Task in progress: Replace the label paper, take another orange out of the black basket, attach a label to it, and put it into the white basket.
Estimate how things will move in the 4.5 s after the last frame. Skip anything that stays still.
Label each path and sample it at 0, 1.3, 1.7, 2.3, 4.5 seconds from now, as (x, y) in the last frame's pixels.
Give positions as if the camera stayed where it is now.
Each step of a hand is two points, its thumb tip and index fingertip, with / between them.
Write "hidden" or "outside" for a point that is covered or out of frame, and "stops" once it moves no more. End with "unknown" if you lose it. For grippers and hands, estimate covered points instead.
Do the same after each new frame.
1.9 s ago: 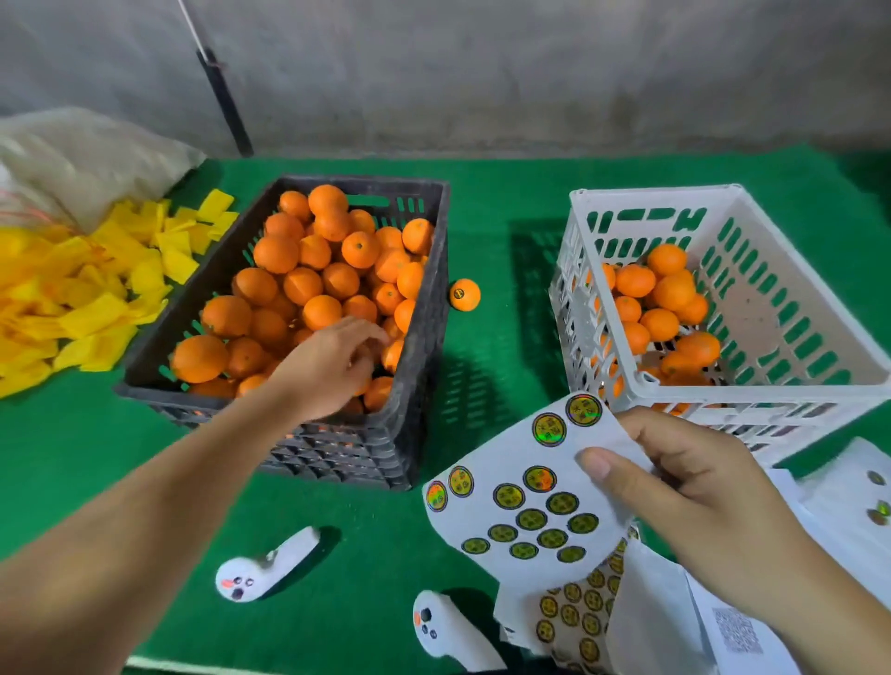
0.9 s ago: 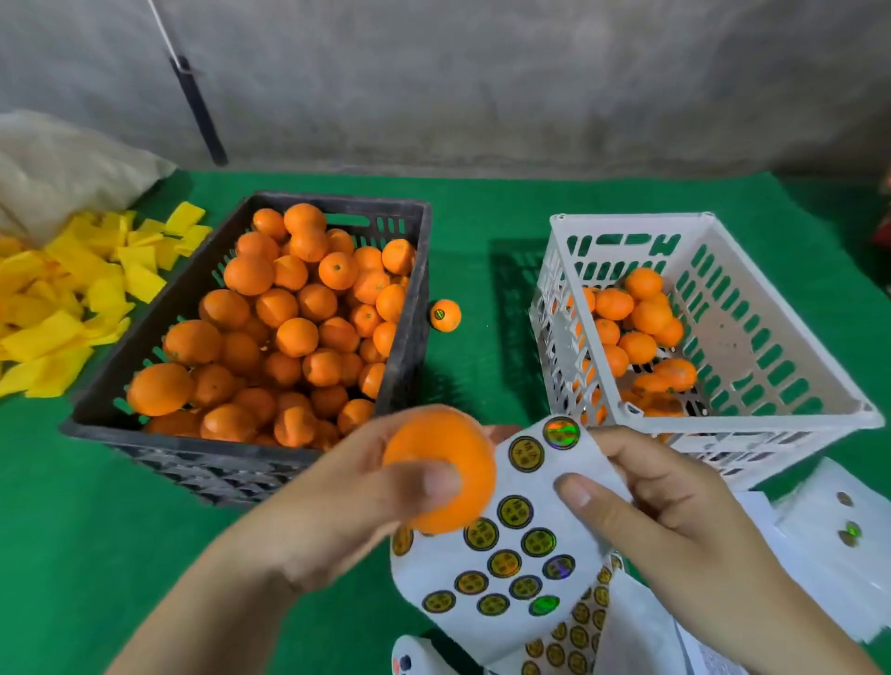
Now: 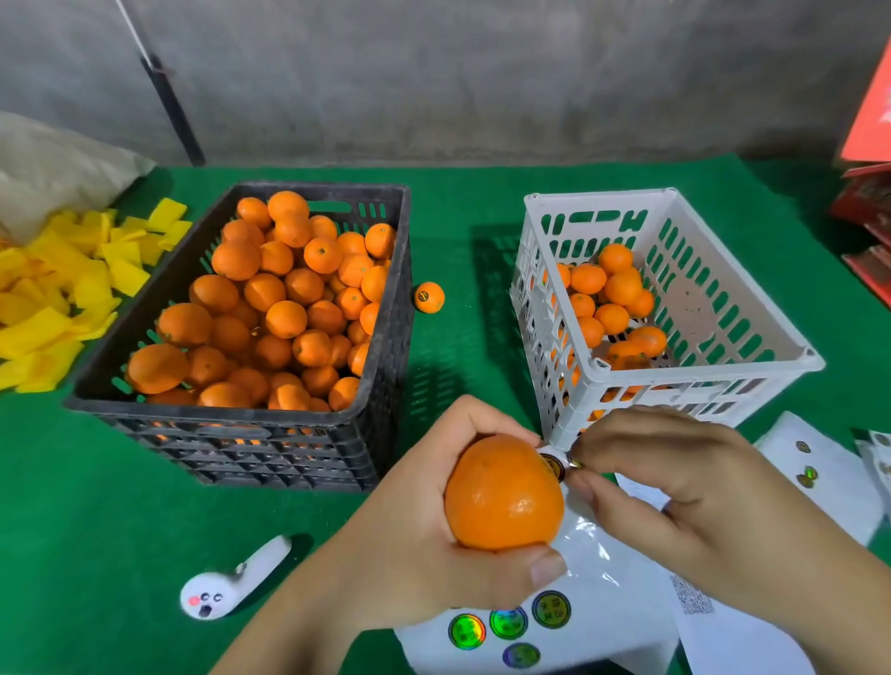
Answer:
white sheet of round stickers: (564, 592) (548, 558) (484, 455) (484, 418) (575, 469)
orange: (504, 495) (623, 331) hidden hidden hidden
left hand: (554, 549)/(527, 426) (535, 503)/(528, 401) (451, 400)/(463, 377) (302, 408)/(304, 378) (566, 570)/(533, 469)
right hand: (573, 471)/(581, 488) (607, 366)/(649, 277) (544, 448)/(534, 465) (541, 393)/(521, 384) (648, 399)/(625, 383)

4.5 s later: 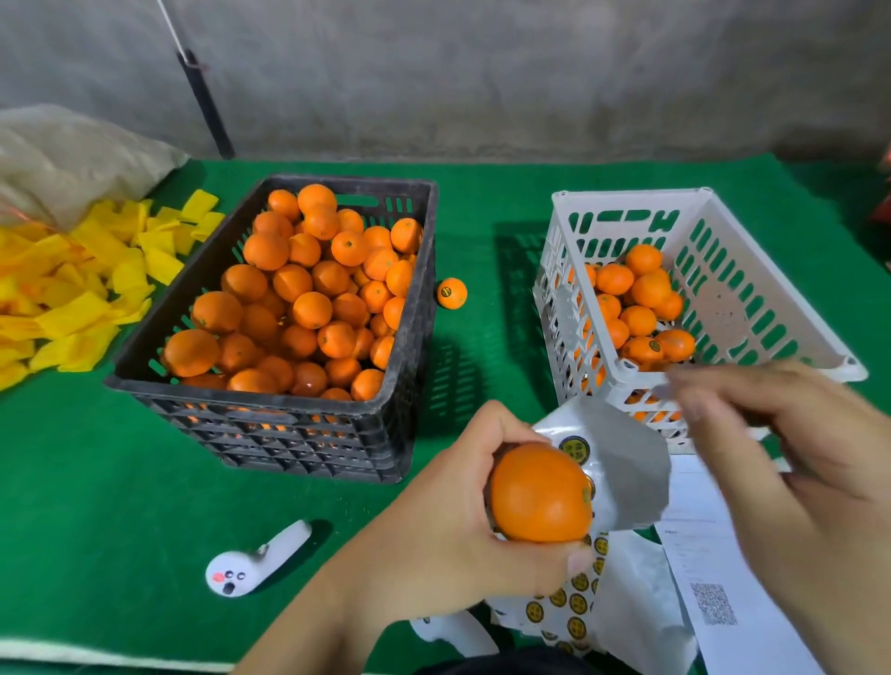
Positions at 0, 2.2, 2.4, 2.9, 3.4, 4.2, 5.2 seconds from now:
white sheet of round stickers: (606, 466) (496, 379) (512, 379) (559, 391) (640, 344) (574, 398) (724, 416)
orange: (312, 309) (313, 310) (326, 290) (414, 378) (494, 451) (547, 524) (560, 473)
left hand: (594, 567)/(561, 465) (313, 329)/(325, 274) (359, 314)/(318, 282) (449, 382)/(480, 382) (551, 487)/(514, 407) (555, 523)/(561, 454) (591, 533)/(577, 407)
right hand: (686, 398)/(663, 381) (557, 384)/(540, 362) (580, 383)/(555, 359) (623, 401)/(595, 369) (560, 463)/(553, 425) (637, 457)/(609, 441) (575, 483)/(548, 416)

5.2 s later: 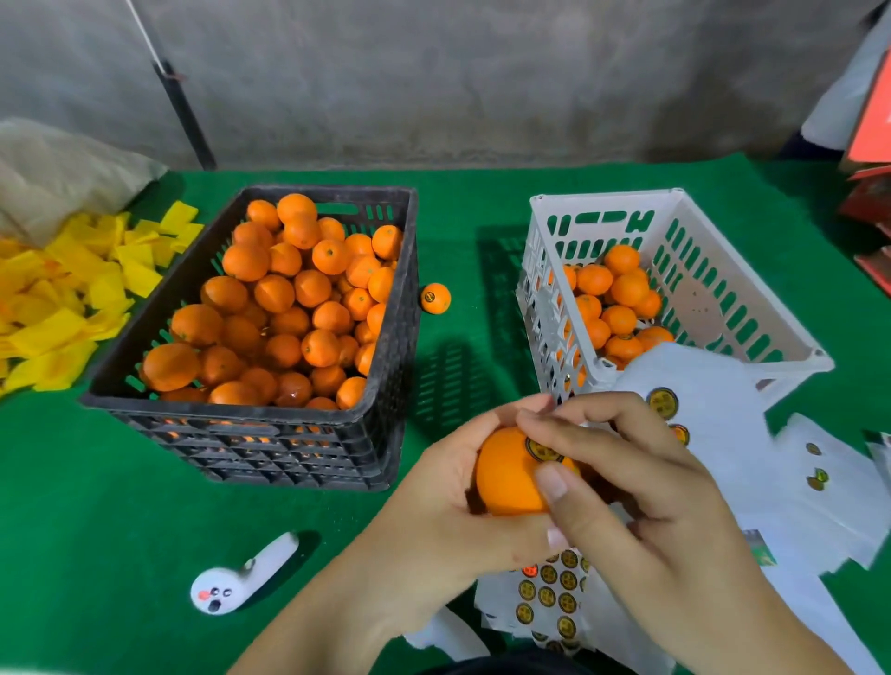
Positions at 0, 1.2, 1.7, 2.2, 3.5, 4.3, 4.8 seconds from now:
white sheet of round stickers: (689, 411) (508, 401) (519, 378) (525, 382) (556, 523) (524, 570) (495, 441)
orange: (322, 348) (322, 348) (339, 321) (359, 292) (485, 478) (513, 446) (664, 276)
left hand: (566, 531)/(551, 408) (426, 352)/(417, 341) (318, 352)/(347, 338) (381, 288)/(373, 287) (514, 508)/(516, 415) (524, 458)/(522, 389) (484, 412)/(473, 325)
right hand: (547, 482)/(520, 417) (565, 415)/(536, 387) (571, 382)/(555, 360) (575, 389)/(555, 363) (624, 358)/(615, 375) (500, 496)/(500, 392) (554, 405)/(534, 369)

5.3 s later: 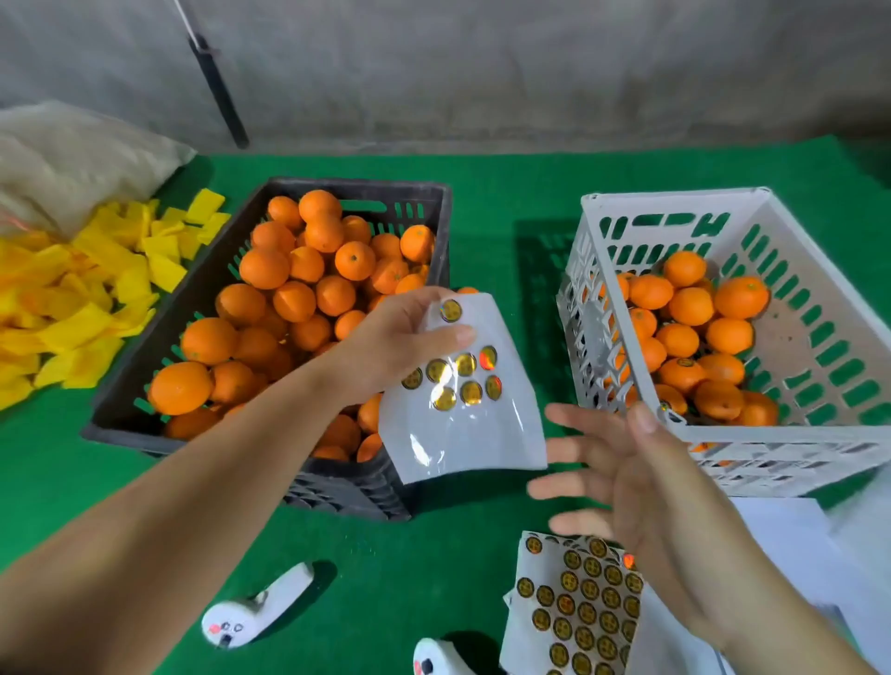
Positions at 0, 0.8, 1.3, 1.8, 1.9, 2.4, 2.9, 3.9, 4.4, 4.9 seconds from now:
white sheet of round stickers: (459, 390) (536, 421) (562, 435) (586, 569) (588, 592) (625, 665) outside (576, 483) (584, 483) (593, 482)
orange: (334, 295) (335, 290) (380, 313) (478, 509) (499, 532) (514, 591) (529, 593) hidden hidden hidden
left hand: (468, 331)/(474, 318) (351, 334)/(375, 299) (398, 314)/(405, 316) (532, 569)/(529, 467) (561, 598)/(530, 462) (590, 652)/(544, 484) (543, 593)/(569, 482) (390, 358)/(409, 343) unknown
right hand: (616, 438)/(548, 407) (608, 461)/(606, 407) (656, 468)/(633, 407) (673, 477)/(690, 435) (640, 519)/(633, 472) (713, 468)/(697, 487) (537, 651)/(535, 511) (608, 503)/(588, 456) unknown

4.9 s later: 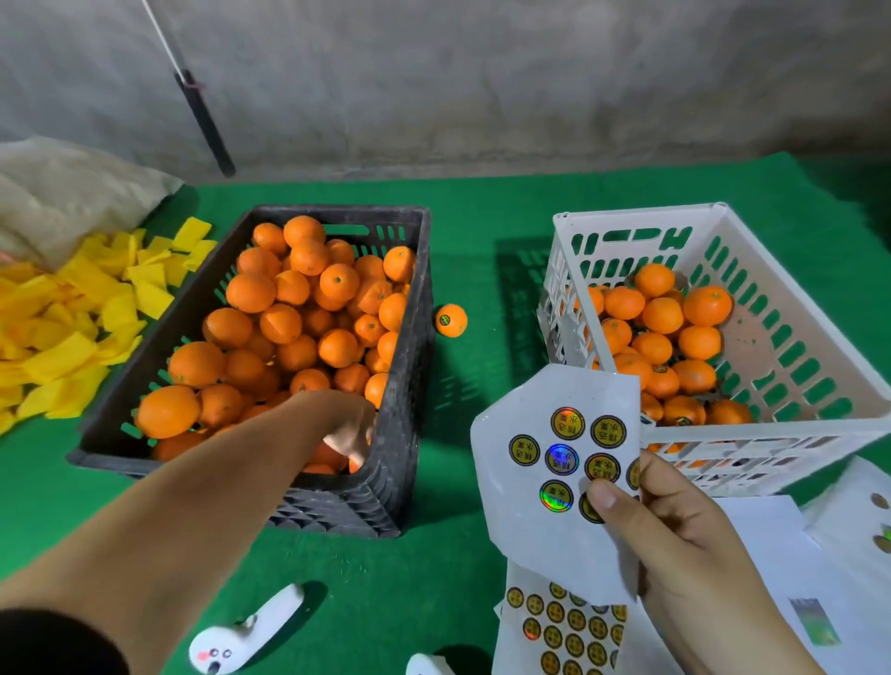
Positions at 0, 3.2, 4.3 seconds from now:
white sheet of round stickers: (560, 480) outside (546, 455)
left hand: (352, 463)/(348, 449) outside/(585, 558) (457, 415)/(466, 375)
right hand: (599, 513)/(570, 446) (636, 634)/(597, 592) (593, 503)/(572, 484)

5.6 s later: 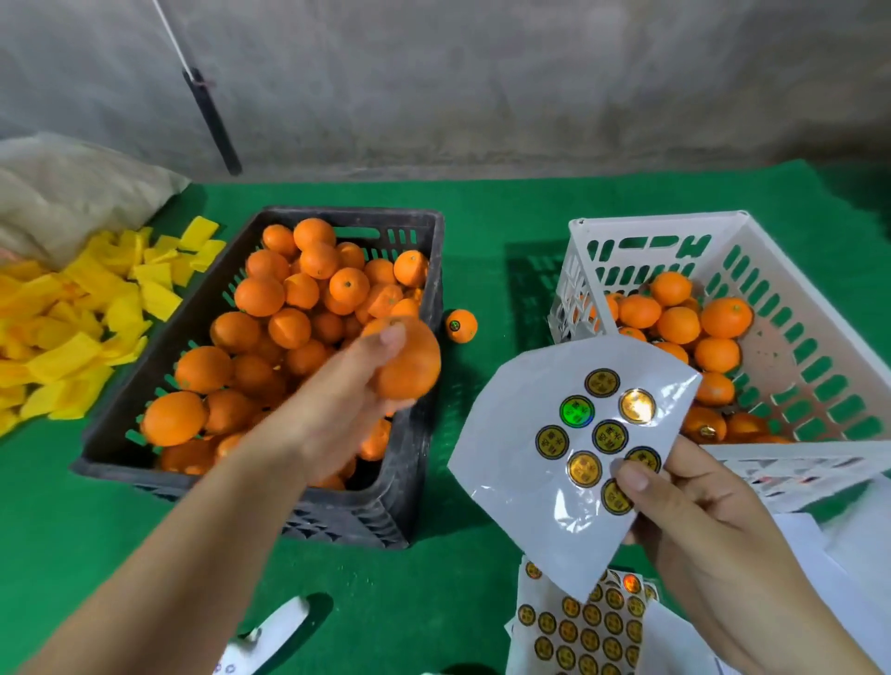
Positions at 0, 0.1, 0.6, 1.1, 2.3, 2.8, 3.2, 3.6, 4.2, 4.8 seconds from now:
white sheet of round stickers: (574, 452) (569, 471) (603, 558) (656, 619) (551, 502) (621, 438) (625, 431) (629, 425) (600, 473) (613, 539)
orange: (401, 358) (426, 418) (536, 603) (556, 622) (767, 395) hidden hidden hidden hidden hidden
orange: hidden hidden hidden hidden hidden hidden hidden (383, 292) (509, 563) (573, 650)
left hand: (407, 326)/(418, 325) (437, 404)/(462, 397) outside/(589, 533) outside/(598, 537) (516, 467)/(532, 451) (401, 319)/(423, 309) unknown
right hand: (642, 471)/(602, 418) (638, 484)/(600, 428) (624, 583)/(625, 544) (777, 576)/(758, 585) (744, 433)/(821, 333) (654, 474)/(616, 429) unknown

